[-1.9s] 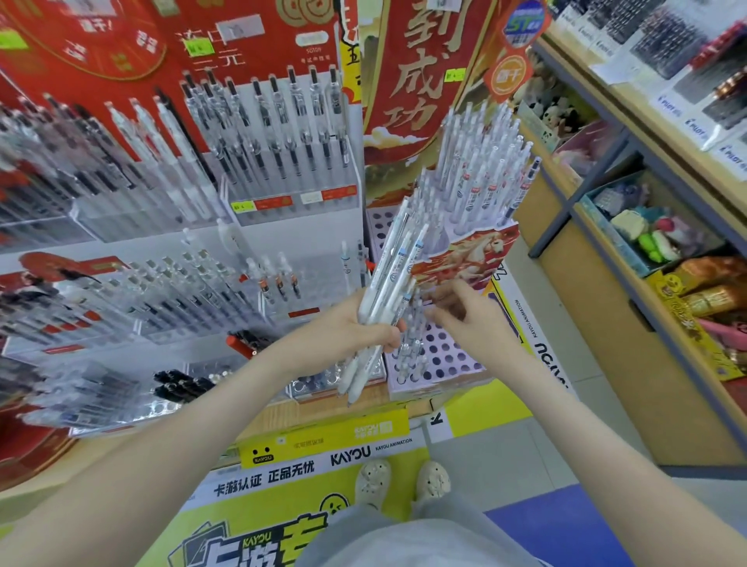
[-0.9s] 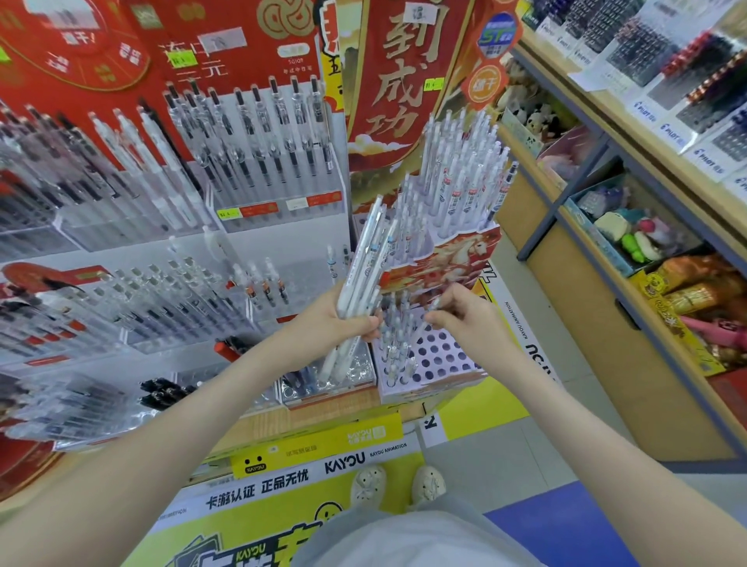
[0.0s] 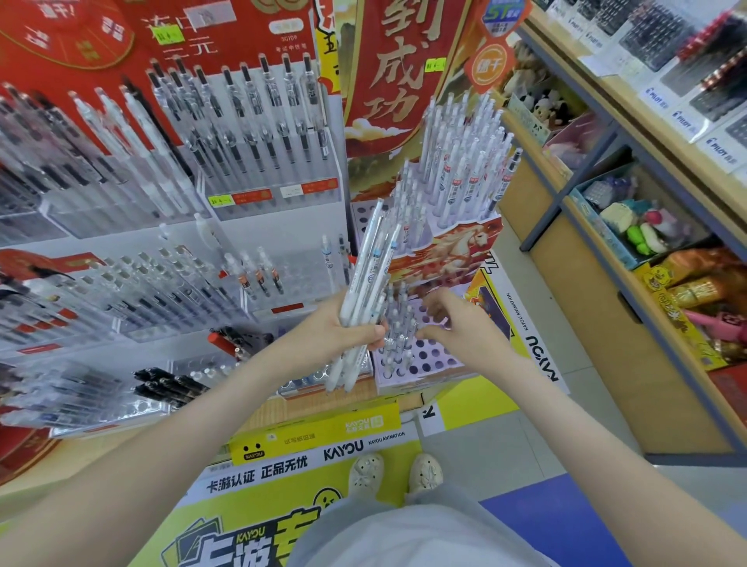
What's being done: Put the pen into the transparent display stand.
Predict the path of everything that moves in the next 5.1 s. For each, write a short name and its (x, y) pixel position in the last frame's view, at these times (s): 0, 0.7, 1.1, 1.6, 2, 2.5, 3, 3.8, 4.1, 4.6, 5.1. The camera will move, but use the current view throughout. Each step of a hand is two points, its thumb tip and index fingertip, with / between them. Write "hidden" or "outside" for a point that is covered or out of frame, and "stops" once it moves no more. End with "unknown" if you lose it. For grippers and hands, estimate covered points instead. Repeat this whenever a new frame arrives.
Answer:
bundle of white pens: (364, 297) (379, 280) (371, 284) (368, 301) (381, 306) (398, 294) (387, 289) (376, 298) (379, 301) (387, 304) (413, 290)
white gel pen: hidden (433, 307) (430, 331) (414, 345) hidden hidden hidden hidden hidden hidden hidden
white gel pen: hidden hidden hidden hidden hidden (424, 289) (455, 304) (430, 348) (419, 355) hidden hidden
left hand: (385, 329)/(385, 309) (392, 312)/(395, 288) (380, 320)/(384, 296) (380, 333)/(392, 321) (389, 344)/(396, 333) (398, 334)/(404, 314) (392, 325)/(393, 314) (387, 330)/(385, 314) (387, 335)/(385, 311) (400, 338)/(400, 323) (426, 328)/(428, 306)
right hand: (416, 329)/(425, 313) (464, 286)/(458, 280) (442, 318)/(438, 317) (417, 344)/(422, 343) (419, 298)/(427, 279) (444, 269)/(446, 262) (476, 279)/(468, 276) (431, 346)/(430, 344) (412, 358)/(432, 352) (425, 311)/(422, 288) (424, 297)/(425, 296)

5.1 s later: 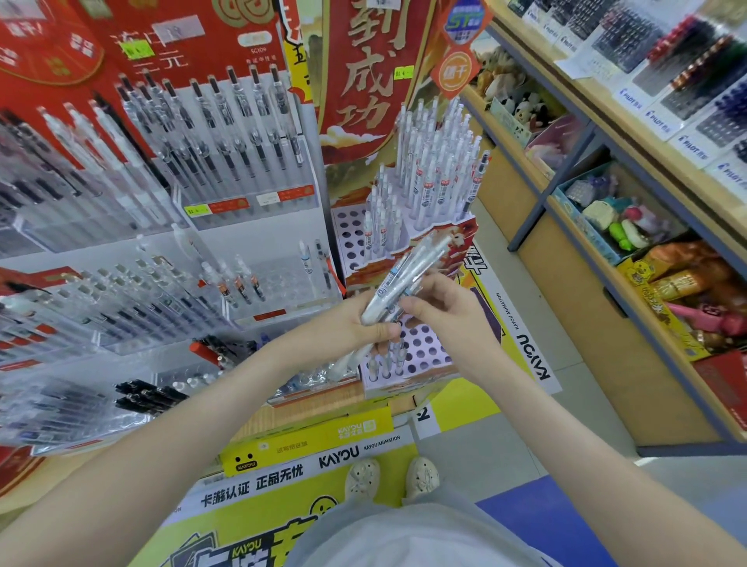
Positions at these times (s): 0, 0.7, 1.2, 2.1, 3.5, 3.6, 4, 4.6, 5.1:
bundle of white pens: (391, 292) (353, 278) (353, 280) (359, 279) (365, 289) (366, 290) (380, 284) (366, 291) (370, 294)
white gel pen: hidden hidden hidden (431, 293) (399, 300) hidden hidden hidden hidden
white gel pen: hidden hidden hidden hidden hidden hidden (430, 274) (409, 316) (406, 316)
left hand: (405, 329)/(406, 307) (363, 308)/(367, 288) (366, 310)/(371, 304) (367, 307)/(373, 302) (373, 323)/(376, 314) (376, 323)/(378, 316) (386, 319)/(394, 303) (374, 320)/(376, 314) (382, 325)/(376, 323)
right hand: (402, 298)/(403, 297) (421, 289)/(422, 286) (400, 296)/(406, 295) (450, 275)/(450, 274) (397, 302)/(407, 300) (402, 292)/(408, 284) (446, 261)/(437, 259) (409, 318)/(414, 318) (413, 318)/(413, 323)

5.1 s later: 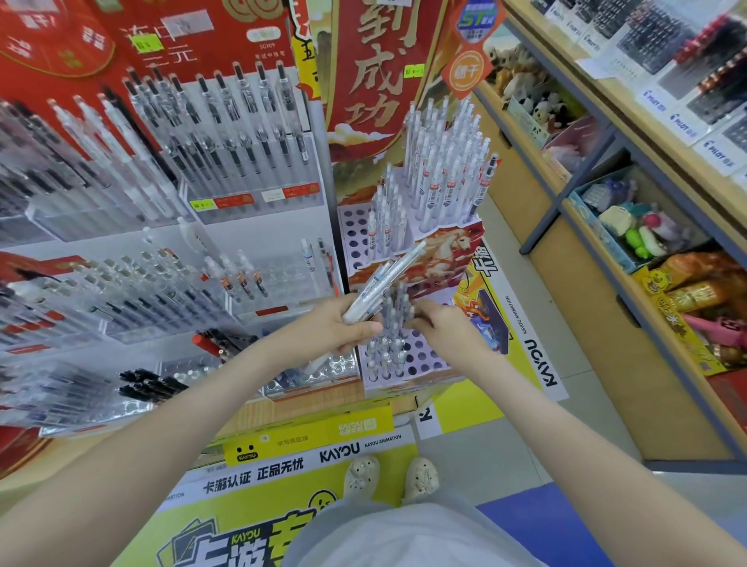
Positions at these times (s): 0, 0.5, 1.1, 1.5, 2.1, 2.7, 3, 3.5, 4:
bundle of white pens: (372, 295) (386, 300) (374, 290) (372, 293) (382, 297) (378, 287) (375, 287) (391, 302) (375, 301)
white gel pen: hidden (417, 285) (464, 267) (431, 322) hidden hidden hidden hidden hidden
white gel pen: hidden hidden hidden hidden hidden (455, 311) (419, 341) hidden hidden
left hand: (383, 326)/(377, 324) (390, 330)/(392, 316) (376, 315)/(371, 312) (374, 316)/(372, 311) (387, 323)/(382, 320) (379, 306)/(382, 314) (376, 310)/(384, 306) (389, 322)/(392, 329) (379, 320)/(376, 328)
right hand: (416, 320)/(415, 324) (425, 283)/(421, 279) (495, 256)/(491, 256) (443, 316)/(440, 317) (412, 307)/(423, 300) (466, 295)/(465, 296) (417, 345)/(421, 340) (427, 311)/(429, 291) (497, 289)/(495, 293)

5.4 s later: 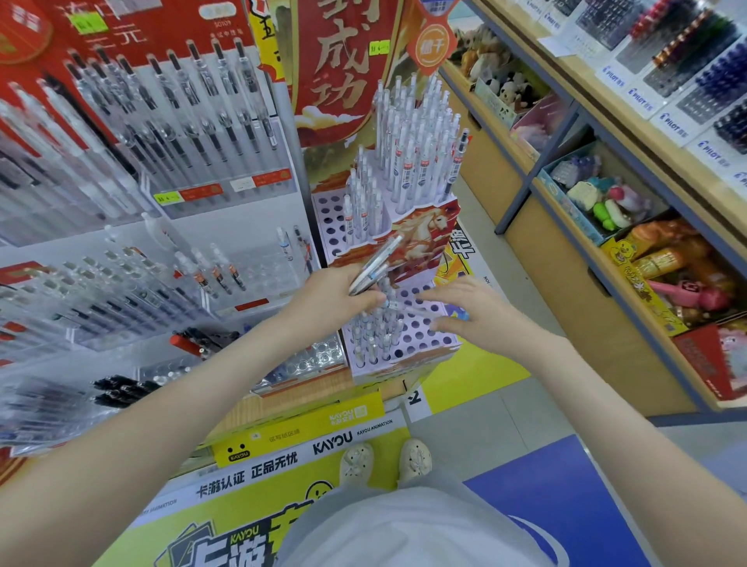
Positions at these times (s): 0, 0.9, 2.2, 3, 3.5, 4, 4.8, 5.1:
bundle of white pens: (372, 270) (355, 273) (363, 258) hidden hidden hidden hidden hidden
white gel pen: hidden hidden hidden (411, 265) (446, 270) (404, 280) hidden hidden
left hand: (384, 291)/(377, 296) (359, 288)/(370, 291) (368, 279)/(377, 282) (405, 280)/(406, 283) (401, 312)/(394, 275) (393, 322)/(390, 281) (327, 382)/(330, 347) (147, 527)/(157, 474)
right hand: (431, 322)/(418, 303) (405, 330)/(411, 327) (414, 276)/(414, 274) (424, 265)/(423, 248) (454, 255)/(459, 262) (406, 281)/(411, 280) (364, 338)/(365, 313) (136, 528)/(155, 488)

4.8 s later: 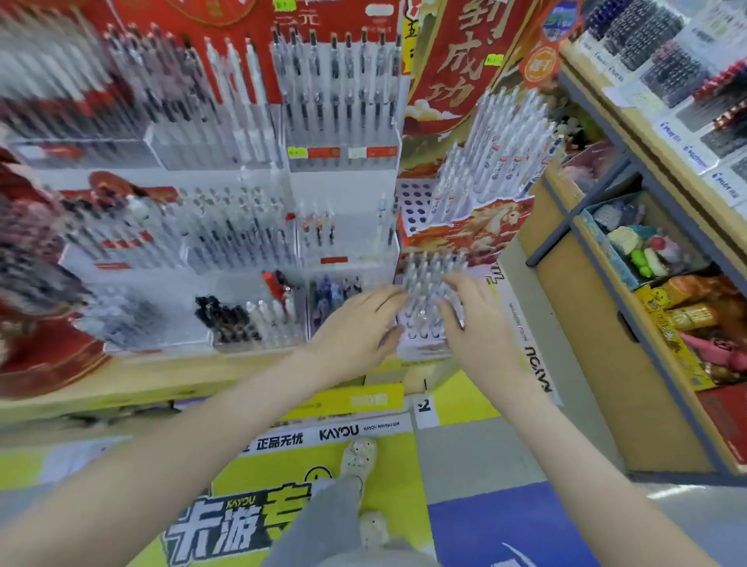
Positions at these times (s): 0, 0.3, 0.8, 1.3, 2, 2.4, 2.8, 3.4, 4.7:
bunch of white pens with blue labels: hidden hidden hidden (24, 116) (24, 116) (24, 116) (24, 116) (36, 123) (45, 116)
left hand: (401, 331)/(401, 306) (239, 414)/(244, 379) outside outside outside outside (6, 92)/(27, 73) (6, 118)/(58, 104) (36, 106)/(46, 118)
right hand: (441, 297)/(443, 278) (243, 404)/(252, 382) outside outside outside outside outside/(28, 142) (16, 138)/(39, 126) (23, 122)/(33, 120)

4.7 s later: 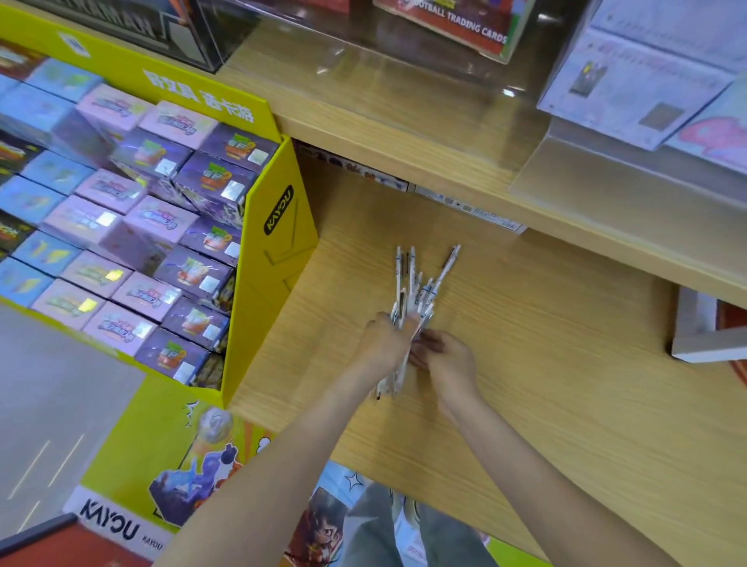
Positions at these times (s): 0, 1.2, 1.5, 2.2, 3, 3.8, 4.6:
bunch of white pens with blue labels: (405, 321) (380, 324) (383, 332) (380, 354) (385, 363) (392, 370) outside
white pen with blue label: hidden hidden hidden hidden hidden (446, 377) outside
left hand: (415, 315)/(392, 327) (403, 336)/(398, 331) (398, 348)/(393, 343) (393, 381)/(395, 380) (397, 386)/(388, 367) (415, 385)/(394, 360) outside
right hand: (415, 351)/(414, 337) (411, 337)/(403, 309) (420, 360)/(413, 328) (399, 332)/(398, 329) (440, 304)/(423, 315) (448, 367)/(446, 365) outside

